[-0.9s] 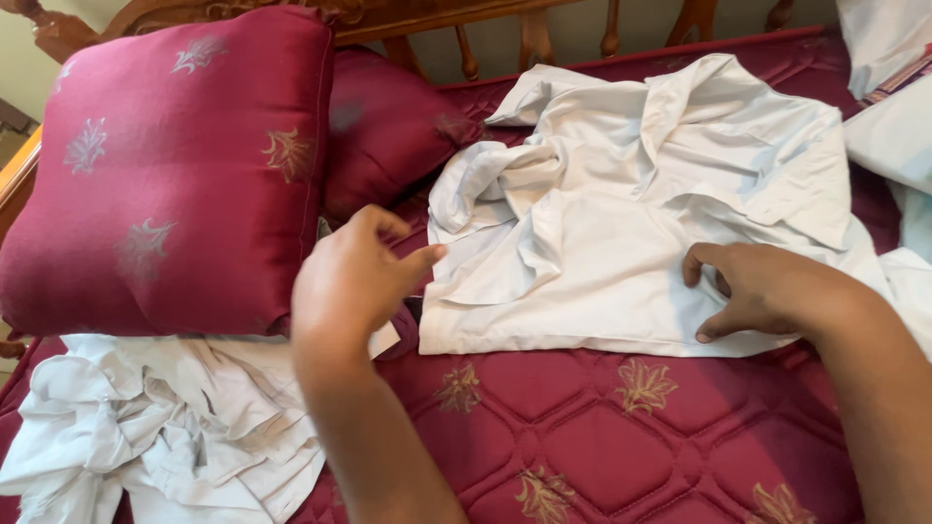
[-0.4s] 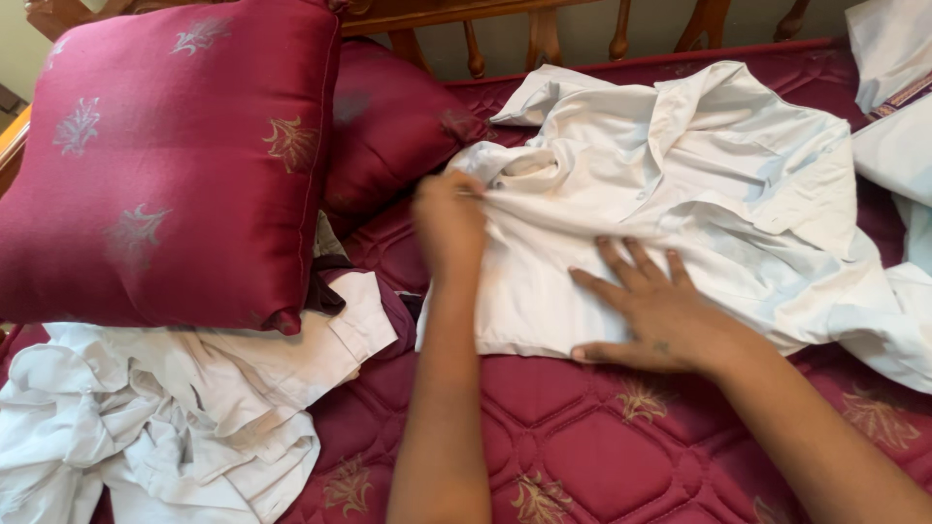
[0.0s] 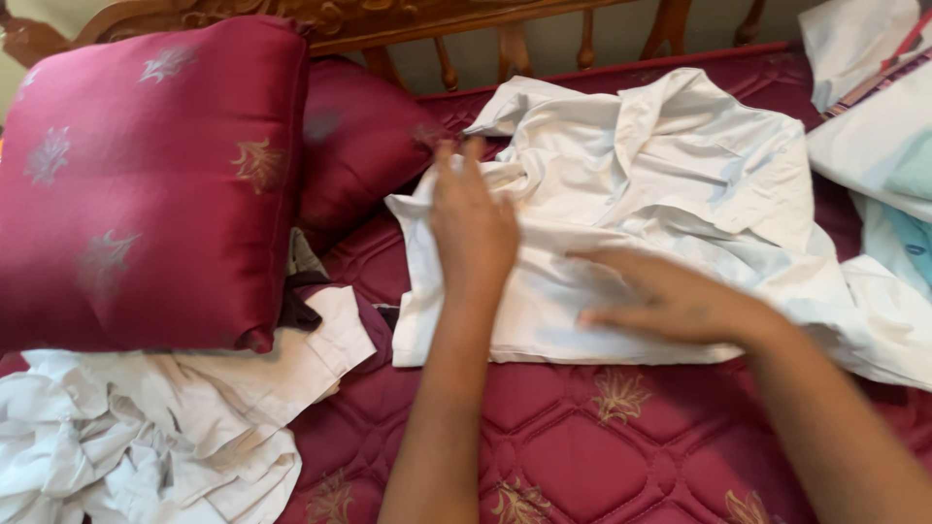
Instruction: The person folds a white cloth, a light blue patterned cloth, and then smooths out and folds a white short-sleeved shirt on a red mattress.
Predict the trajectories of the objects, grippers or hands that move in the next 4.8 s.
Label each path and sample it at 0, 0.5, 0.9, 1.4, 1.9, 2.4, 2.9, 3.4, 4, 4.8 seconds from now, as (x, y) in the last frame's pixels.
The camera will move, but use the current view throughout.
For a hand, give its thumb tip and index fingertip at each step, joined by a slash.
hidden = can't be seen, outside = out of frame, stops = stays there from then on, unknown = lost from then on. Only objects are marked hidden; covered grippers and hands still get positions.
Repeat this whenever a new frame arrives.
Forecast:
white short-sleeved shirt: (619, 230) (612, 231) (618, 269) (621, 264) (616, 244) (598, 237) (606, 235) (613, 230) (601, 241) (626, 237)
left hand: (500, 200)/(474, 150) (680, 362)/(687, 313) (659, 378)/(648, 344) (528, 245)/(501, 196) (449, 202)/(422, 169) (357, 238)/(353, 224) (420, 236)/(402, 240) (436, 289)/(420, 284) (430, 277)/(410, 256) (424, 208)/(439, 158)
right hand: (587, 317)/(565, 252) (775, 215)/(805, 155) (802, 247)/(803, 195) (780, 250)/(767, 233) (803, 196)/(813, 153) (665, 242)/(677, 189) (678, 234)/(690, 186) (662, 232)/(661, 178) (467, 415)/(463, 408) (584, 268)/(564, 231)

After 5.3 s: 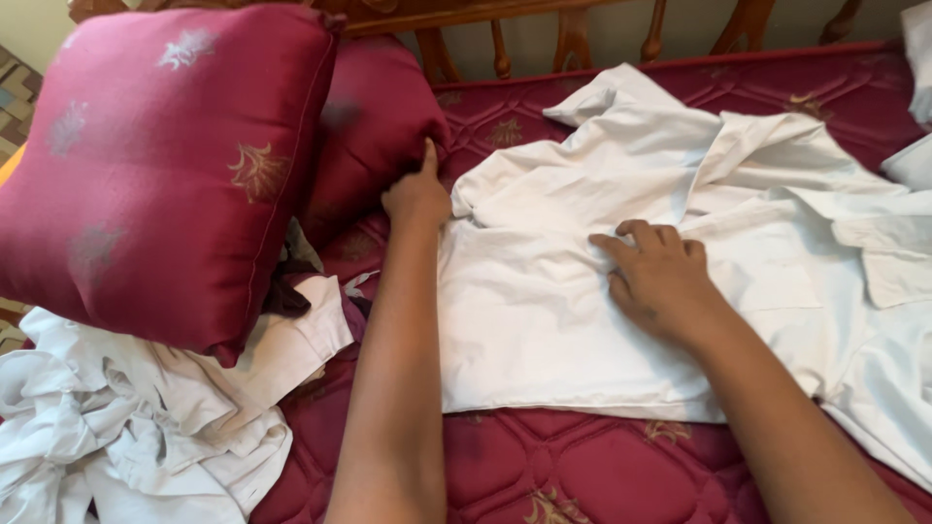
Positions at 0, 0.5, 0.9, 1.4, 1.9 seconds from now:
white short-sleeved shirt: (663, 255) (642, 254) (631, 283) (623, 281) (647, 302)
left hand: (438, 184)/(425, 131) (485, 189)/(480, 171) (438, 204)/(417, 196) (525, 206)/(516, 178) (670, 166)/(699, 147)
right hand: (614, 280)/(597, 236) (797, 206)/(860, 160) (827, 284)/(841, 261) (804, 176)/(767, 198) (770, 255)/(788, 248)

